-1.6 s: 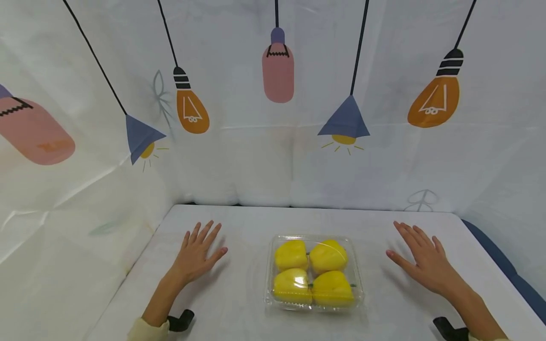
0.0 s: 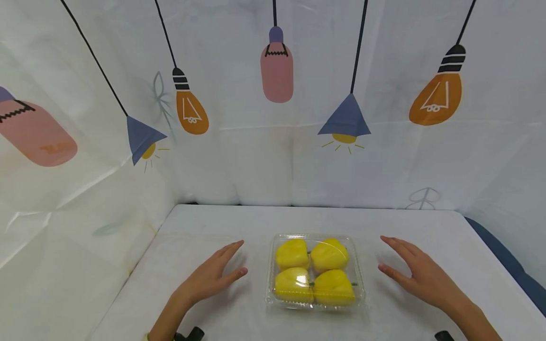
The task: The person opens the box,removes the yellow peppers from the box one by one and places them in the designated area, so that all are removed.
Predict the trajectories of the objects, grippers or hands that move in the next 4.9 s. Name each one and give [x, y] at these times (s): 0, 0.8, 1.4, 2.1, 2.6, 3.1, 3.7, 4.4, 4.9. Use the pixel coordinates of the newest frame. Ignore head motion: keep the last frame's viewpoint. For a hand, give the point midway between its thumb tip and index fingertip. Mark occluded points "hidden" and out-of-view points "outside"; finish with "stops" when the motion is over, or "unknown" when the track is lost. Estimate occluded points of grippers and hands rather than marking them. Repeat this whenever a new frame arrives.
left hand: [244, 259] [254, 271] [260, 280] [265, 295] [267, 298] [267, 296] [268, 296] [268, 294] [268, 291]
right hand: [384, 256] [375, 268] [370, 279] [364, 288] stops

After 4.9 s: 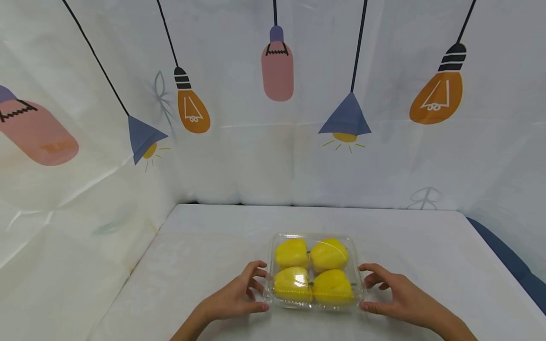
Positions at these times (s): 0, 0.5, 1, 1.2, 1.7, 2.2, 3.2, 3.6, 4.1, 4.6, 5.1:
right hand: [362, 289] [363, 290] [363, 291] [362, 292] [363, 291] [363, 291] [363, 292] [364, 293] [366, 303] [370, 312] [369, 312]

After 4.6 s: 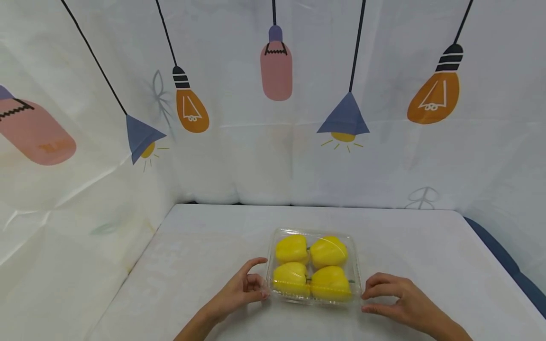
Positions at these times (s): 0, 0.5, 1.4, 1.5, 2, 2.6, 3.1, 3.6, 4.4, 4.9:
clear plastic clamshell box: [312, 267] [312, 267] [312, 266] [312, 266] [312, 265] [313, 262] [311, 259] [312, 256] [312, 250] [311, 249]
right hand: [368, 311] [368, 311] [364, 305] [365, 304] [369, 302] [374, 269] [368, 240] [365, 221] [352, 220] [349, 224]

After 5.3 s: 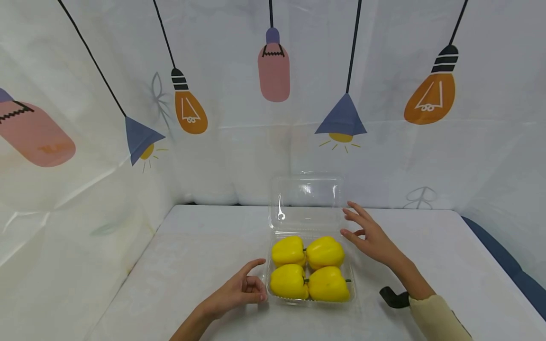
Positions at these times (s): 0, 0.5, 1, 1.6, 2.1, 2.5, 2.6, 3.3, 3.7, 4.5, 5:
right hand: [345, 224] [344, 227] [344, 229] [345, 232] [343, 233] [346, 231] [347, 231] [352, 242] [352, 251] [353, 268] [355, 275]

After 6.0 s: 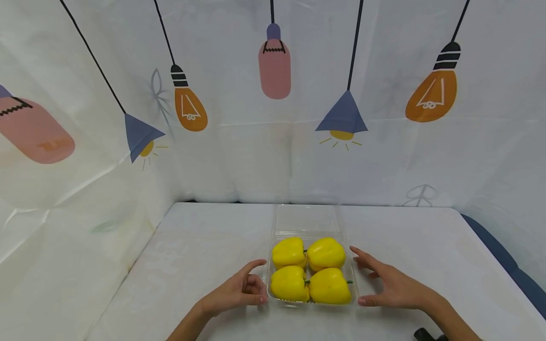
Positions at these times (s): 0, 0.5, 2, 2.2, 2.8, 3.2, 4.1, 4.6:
left hand: [266, 282] [261, 280] [285, 280] [288, 281] [291, 285] [293, 284] [297, 287] [297, 286]

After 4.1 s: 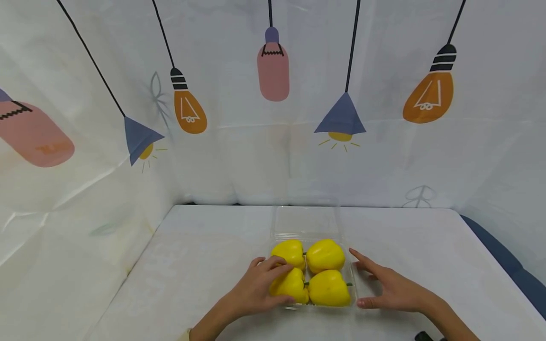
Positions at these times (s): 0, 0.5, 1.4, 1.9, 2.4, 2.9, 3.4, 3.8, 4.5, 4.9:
yellow bell pepper: [288, 285] [289, 285] [289, 284] [289, 283] [287, 283] [283, 278] [274, 270] [260, 263] [243, 253] [242, 253]
left hand: [296, 288] [297, 288] [296, 285] [296, 281] [291, 275] [284, 269] [274, 263] [261, 256] [241, 246] [239, 246]

